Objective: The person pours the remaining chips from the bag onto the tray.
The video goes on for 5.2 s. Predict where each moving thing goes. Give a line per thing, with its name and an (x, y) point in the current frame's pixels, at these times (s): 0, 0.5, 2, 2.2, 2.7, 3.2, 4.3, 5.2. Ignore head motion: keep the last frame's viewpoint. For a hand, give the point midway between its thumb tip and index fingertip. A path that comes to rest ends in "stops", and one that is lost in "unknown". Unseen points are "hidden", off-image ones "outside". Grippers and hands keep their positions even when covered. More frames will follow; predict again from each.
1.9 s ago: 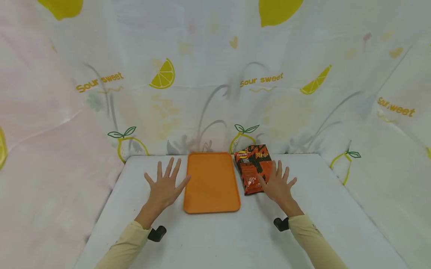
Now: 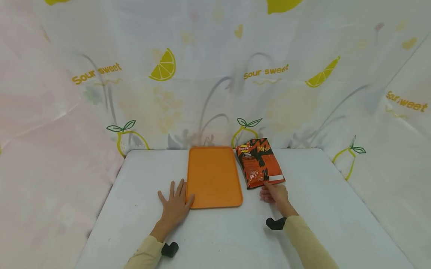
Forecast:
orange and black chip bag: (260, 163) (259, 160) (246, 169) (247, 171) (236, 180) (234, 177) (238, 168) (228, 188)
right hand: (262, 185) (249, 168) (253, 175) (262, 169) (255, 174) (251, 174) (253, 171) (247, 176)

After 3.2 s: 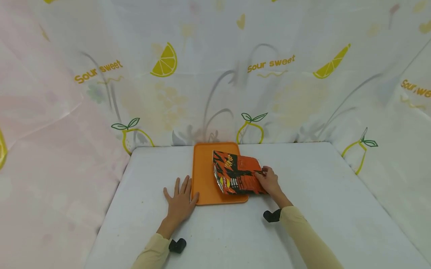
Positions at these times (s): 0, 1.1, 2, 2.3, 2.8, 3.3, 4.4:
orange and black chip bag: (239, 174) (242, 165) (233, 185) (232, 185) (231, 184) (232, 184) (243, 169)

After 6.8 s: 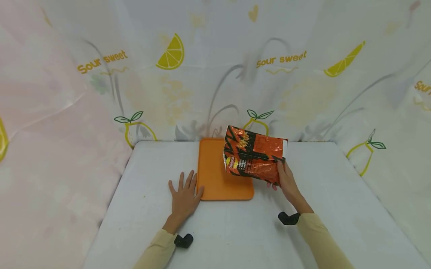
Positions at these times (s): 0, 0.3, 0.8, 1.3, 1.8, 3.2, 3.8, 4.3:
orange and black chip bag: (254, 155) (256, 154) (256, 156) (258, 154) (263, 149) (258, 153) (257, 155) (253, 158)

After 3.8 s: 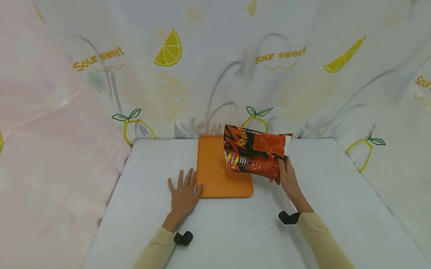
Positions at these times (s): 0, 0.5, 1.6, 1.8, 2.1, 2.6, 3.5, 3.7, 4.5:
orange and black chip bag: (256, 152) (252, 156) (253, 151) (256, 148) (260, 144) (249, 150) (254, 148) (253, 152) (257, 149)

